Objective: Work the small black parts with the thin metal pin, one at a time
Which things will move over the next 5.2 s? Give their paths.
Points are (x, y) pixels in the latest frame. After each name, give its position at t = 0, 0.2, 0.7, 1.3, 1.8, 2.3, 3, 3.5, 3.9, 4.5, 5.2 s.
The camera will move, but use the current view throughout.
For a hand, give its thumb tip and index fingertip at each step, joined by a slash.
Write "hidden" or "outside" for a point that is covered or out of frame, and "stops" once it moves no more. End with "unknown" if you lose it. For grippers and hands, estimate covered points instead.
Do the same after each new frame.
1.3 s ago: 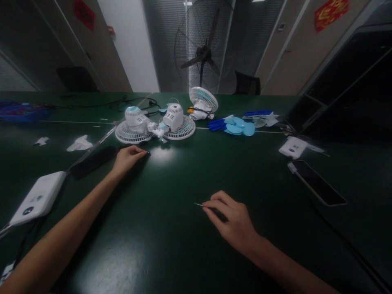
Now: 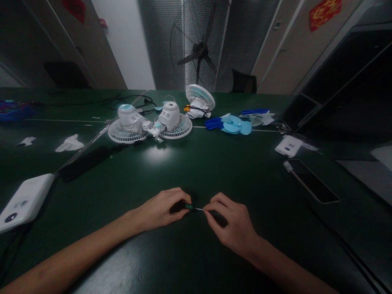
small black part: (187, 207) (187, 208) (186, 209) (184, 192) (130, 150) hidden hidden hidden hidden hidden hidden
left hand: (186, 213)/(190, 207) (187, 214)/(192, 208) (188, 217)/(194, 210) (182, 195)/(188, 191) (129, 153)/(132, 149) (133, 158)/(134, 154) (129, 163)/(130, 157) (127, 159)/(128, 156) (129, 157)/(127, 154) (124, 152)/(122, 149) (123, 152)/(125, 147)

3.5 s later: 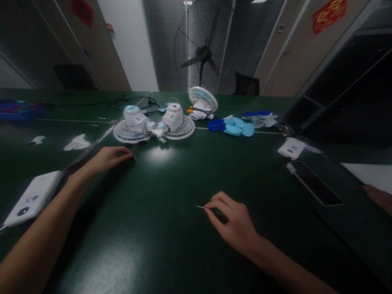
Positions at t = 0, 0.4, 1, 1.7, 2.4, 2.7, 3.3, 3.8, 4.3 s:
small black part: hidden hidden hidden hidden hidden (135, 151) (144, 155) (192, 197) (190, 203)
left hand: (131, 158)/(132, 156) (133, 156)/(131, 153) (129, 151)/(127, 148) (128, 151)/(130, 146) (131, 152)/(132, 148) (130, 154)/(134, 151) (142, 159)/(145, 155) (187, 201)/(200, 195) (192, 209)/(203, 193)

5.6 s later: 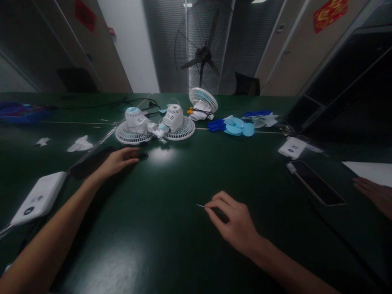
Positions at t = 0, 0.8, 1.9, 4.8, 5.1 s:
thin metal pin tool with dark handle: (207, 207) (207, 207) (207, 209) (191, 279) (206, 204)
small black part: hidden (142, 154) (190, 204) hidden hidden
small black part: hidden hidden hidden (148, 158) (178, 191)
left hand: (138, 161)/(139, 151) (143, 155)/(140, 144) (189, 209)/(201, 195) (148, 159)/(148, 156) (180, 194)/(183, 191)
right hand: (211, 209)/(206, 209) (210, 208)/(206, 209) (210, 211)/(206, 211) (204, 266)/(192, 259) (208, 208)/(205, 209)

